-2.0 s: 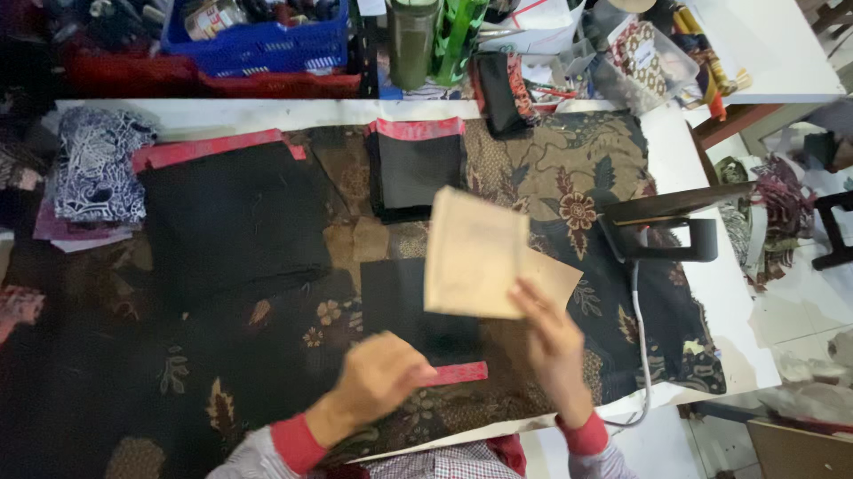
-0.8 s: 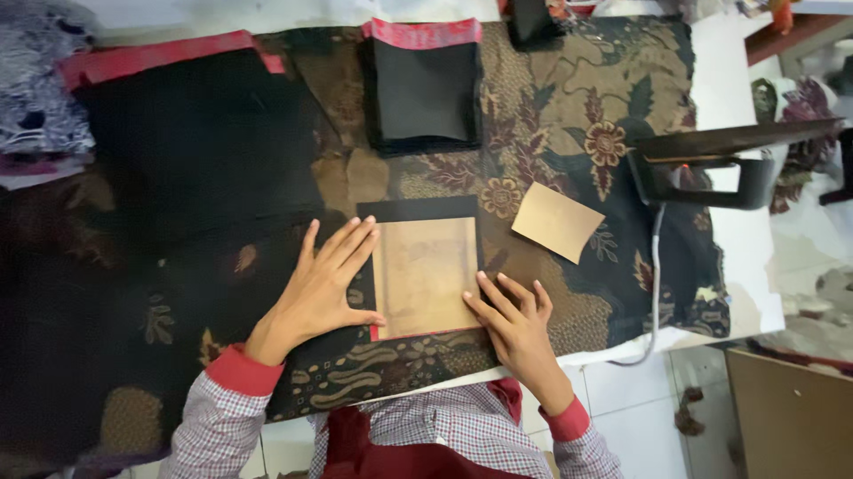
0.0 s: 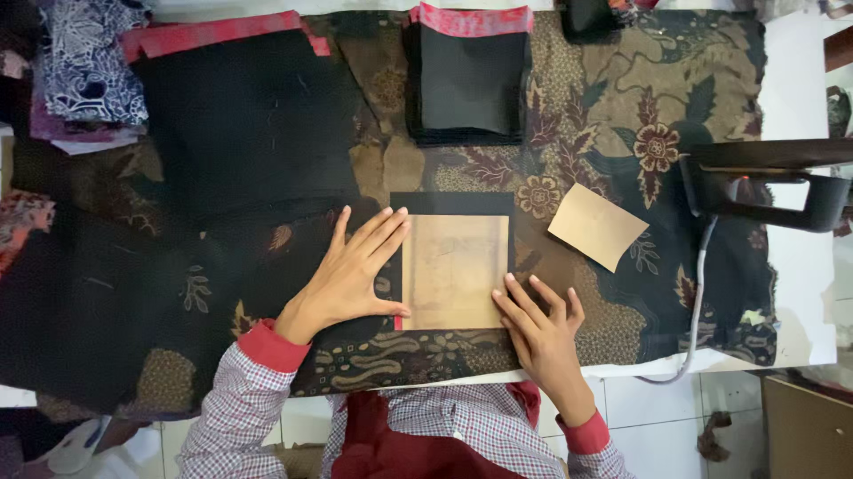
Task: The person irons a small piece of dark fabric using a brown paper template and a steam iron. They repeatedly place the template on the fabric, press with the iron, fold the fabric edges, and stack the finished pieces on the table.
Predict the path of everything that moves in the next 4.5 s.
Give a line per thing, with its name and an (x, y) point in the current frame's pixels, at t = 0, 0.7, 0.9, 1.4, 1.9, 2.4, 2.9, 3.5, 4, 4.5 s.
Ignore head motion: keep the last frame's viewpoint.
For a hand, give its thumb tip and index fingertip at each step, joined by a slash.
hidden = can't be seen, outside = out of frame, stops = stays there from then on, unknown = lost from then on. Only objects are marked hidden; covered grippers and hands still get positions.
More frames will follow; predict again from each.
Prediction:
large brown paper template: (454, 271) (458, 269) (468, 266) (451, 257) (458, 269) (459, 267) (460, 265) (449, 258) (455, 255) (455, 254)
clothes iron: (770, 180) (770, 180) (770, 180) (770, 180) (770, 180) (770, 180) (770, 180) (770, 180) (770, 180) (654, 301)
left hand: (410, 319)/(405, 222) (418, 318)/(411, 218) (450, 323)/(477, 252) (473, 301)/(496, 273) (465, 314)/(501, 263) (469, 328)/(498, 261) (468, 325)/(500, 261) (471, 319)/(516, 285) stops
right hand: (505, 319)/(497, 291) (508, 317)/(500, 288) (507, 316)/(504, 288) (510, 323)/(528, 312) (506, 324)/(525, 316) (506, 323)/(525, 314) (508, 322)/(528, 312) (509, 332)/(514, 309) (746, 226)/(811, 219) (676, 293)/(685, 285)

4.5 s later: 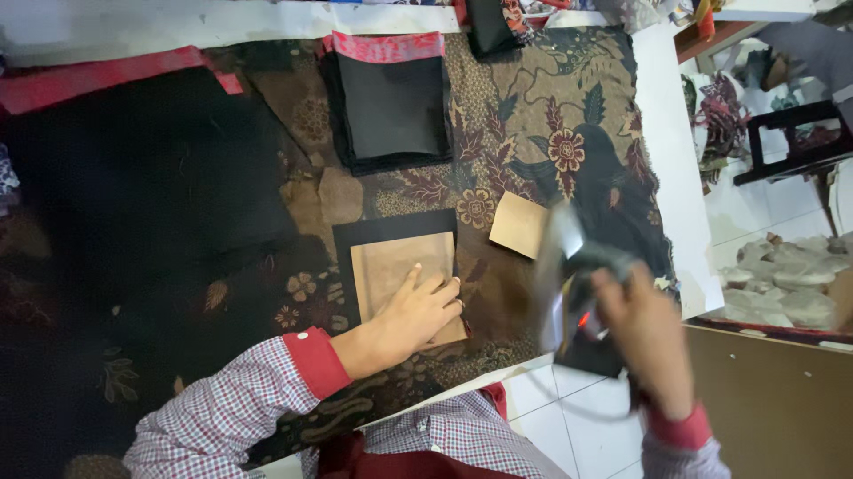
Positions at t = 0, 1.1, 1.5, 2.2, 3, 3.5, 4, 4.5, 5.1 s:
large brown paper template: (400, 283) (389, 298) (388, 298) (400, 304) (403, 300) (402, 299) (411, 308) (395, 322) (391, 311)
small brown paper card: (520, 225) (520, 225) (520, 225) (520, 225) (529, 217) (473, 281) (444, 225) (506, 199) (506, 199)
clothes iron: (586, 295) (477, 300) (467, 283) (551, 337) (631, 176) stops
small dark fabric piece with red edge: (395, 228) (389, 233) (382, 233) (385, 232) (387, 232) (387, 231) (368, 237) (379, 242) (381, 241)
left hand: (428, 341)/(459, 302) (409, 326)/(426, 275) (410, 326)/(429, 270) (409, 327)/(442, 265) (412, 325)/(443, 264) (413, 325)/(441, 249) (412, 331)/(421, 235) (362, 342)/(367, 273) (343, 362)/(324, 317)
right hand: (602, 285)/(608, 276) (480, 284)/(512, 289) (467, 260)/(500, 264) (557, 310)/(573, 301) (519, 240)/(522, 206) (481, 298)/(451, 275) (455, 243)/(428, 223) (440, 295)/(420, 264) (385, 351)/(366, 302)

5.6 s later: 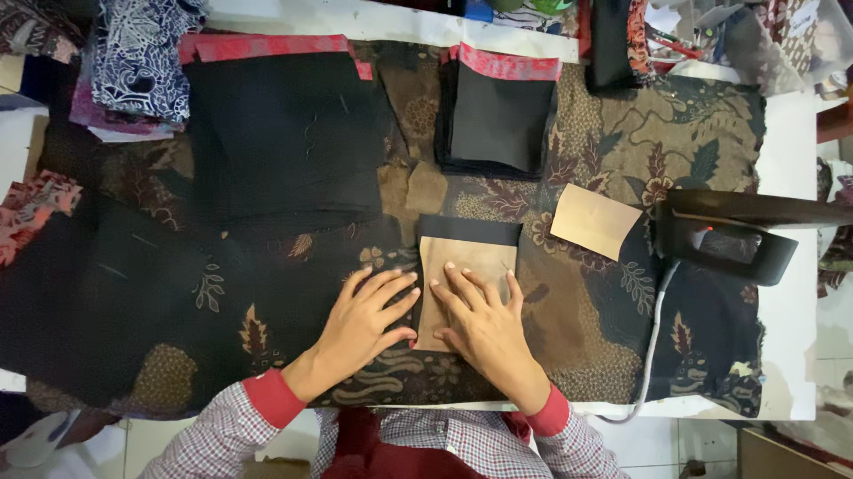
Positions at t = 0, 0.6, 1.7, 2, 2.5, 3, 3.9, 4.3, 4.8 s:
large brown paper template: (465, 293) (471, 298) (469, 299) (471, 298) (481, 285) (481, 285) (440, 298) (472, 294) (467, 288)
clothes iron: (737, 233) (737, 233) (462, 387) (451, 366) (449, 336) (450, 306) (483, 285) (775, 232) (745, 236)
small dark fabric piece with red edge: (469, 230) (474, 232) (476, 230) (474, 229) (493, 232) (494, 233) (428, 239) (475, 229) (471, 228)
left hand: (412, 337)/(416, 292) (413, 339)/(426, 282) (414, 332)/(419, 297) (419, 293)/(424, 291) (444, 235)/(443, 234) (457, 219)/(463, 214) (426, 346)/(434, 329) (451, 329)/(451, 315) (466, 339)/(461, 319)
right hand: (438, 334)/(435, 283) (620, 279)/(664, 280) (456, 413)/(485, 393) (446, 380)/(478, 369) (443, 345)/(474, 342) (445, 307)/(476, 308) (481, 255)/(511, 241) (773, 260)/(789, 251) (585, 250)/(590, 211)

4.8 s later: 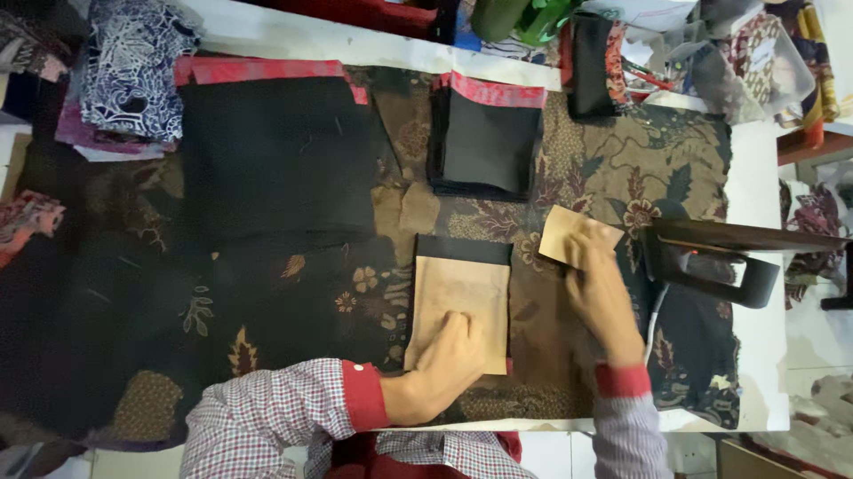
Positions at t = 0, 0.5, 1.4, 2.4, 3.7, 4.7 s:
large brown paper template: (460, 309) (452, 324) (457, 312) (464, 323) (462, 322) (462, 312)
small brown paper card: (577, 237) (400, 299) (457, 216) (454, 263) (442, 248) (619, 206)
small dark fabric piece with red edge: (462, 250) (459, 248) (437, 251) (422, 247) (417, 301) (465, 246)
left hand: (460, 360)/(454, 340) (471, 373)/(466, 350) (480, 365)/(476, 342) (440, 343)/(419, 286) (471, 340)/(472, 326) (492, 304)/(507, 286)
right hand: (572, 271)/(575, 233) (417, 325)/(386, 315) (490, 244)/(445, 212) (457, 286)/(434, 266) (461, 273)/(425, 255) (517, 269)/(519, 262)

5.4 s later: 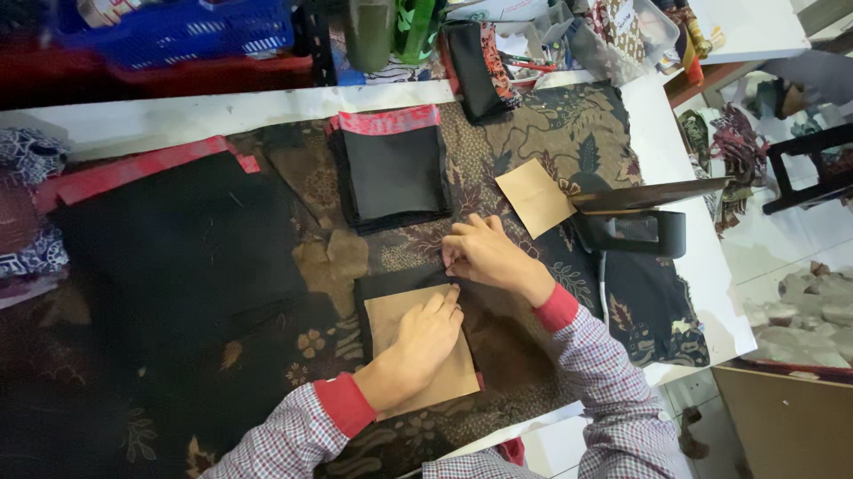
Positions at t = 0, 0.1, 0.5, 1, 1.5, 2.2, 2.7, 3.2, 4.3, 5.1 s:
large brown paper template: (418, 346) (418, 346) (418, 347) (420, 346) (420, 348) (421, 350) (424, 351) (427, 344) (401, 355) (405, 359)
clothes iron: (637, 217) (637, 217) (637, 217) (637, 217) (637, 217) (637, 217) (522, 314) (502, 317) (508, 324) (508, 324)
small dark fabric piece with red edge: (401, 281) (401, 281) (400, 285) (406, 286) (393, 290) (392, 293) (394, 295) (399, 294) (372, 298) (366, 295)
left hand: (447, 330)/(454, 309) (448, 329)/(454, 309) (445, 333)/(455, 305) (445, 332)/(452, 305) (445, 329)/(453, 301) (447, 333)/(454, 313) (447, 338)/(452, 318) (448, 346)/(448, 333) (357, 333)/(351, 309) (354, 334)/(355, 315)
right hand: (450, 273)/(453, 264) (455, 277)/(455, 267) (461, 289)/(454, 277) (466, 293)/(457, 271) (471, 306)/(460, 283) (614, 251)/(667, 244) (503, 305)/(532, 295) (482, 305)/(512, 292) (391, 336)/(376, 318) (376, 296)/(375, 284)

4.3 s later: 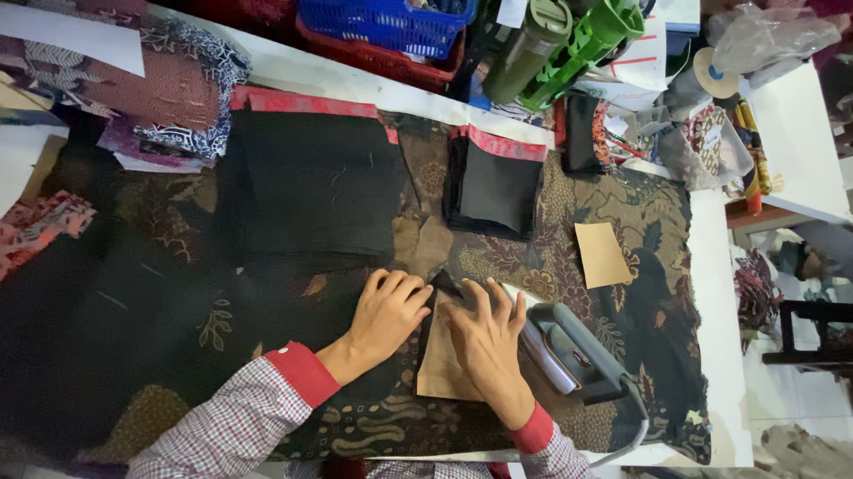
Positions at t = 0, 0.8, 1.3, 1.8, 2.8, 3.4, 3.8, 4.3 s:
large brown paper template: (454, 346) (459, 350) (459, 358) (456, 359) (452, 357) (465, 360) stops
clothes iron: (566, 346) (566, 346) (566, 346) (566, 346) (566, 346) (549, 338) (513, 305) (478, 291)
small dark fabric piece with red edge: (449, 285) (443, 280) (432, 292) (432, 294) (433, 291) (463, 299) (446, 297) (424, 332)
left hand: (426, 311)/(429, 288) (422, 312)/(429, 295) (419, 313)/(429, 296) (427, 318)/(427, 298) (428, 319)/(423, 299) (426, 321)/(426, 299) (426, 321)/(427, 302) (427, 322)/(421, 309)
right hand: (454, 325)/(446, 304) (450, 285)/(453, 274) (436, 286)/(448, 281) (440, 297)/(442, 289) (437, 308)/(432, 292) (533, 321)/(568, 307) (497, 304)/(537, 302) (453, 302)/(493, 291)

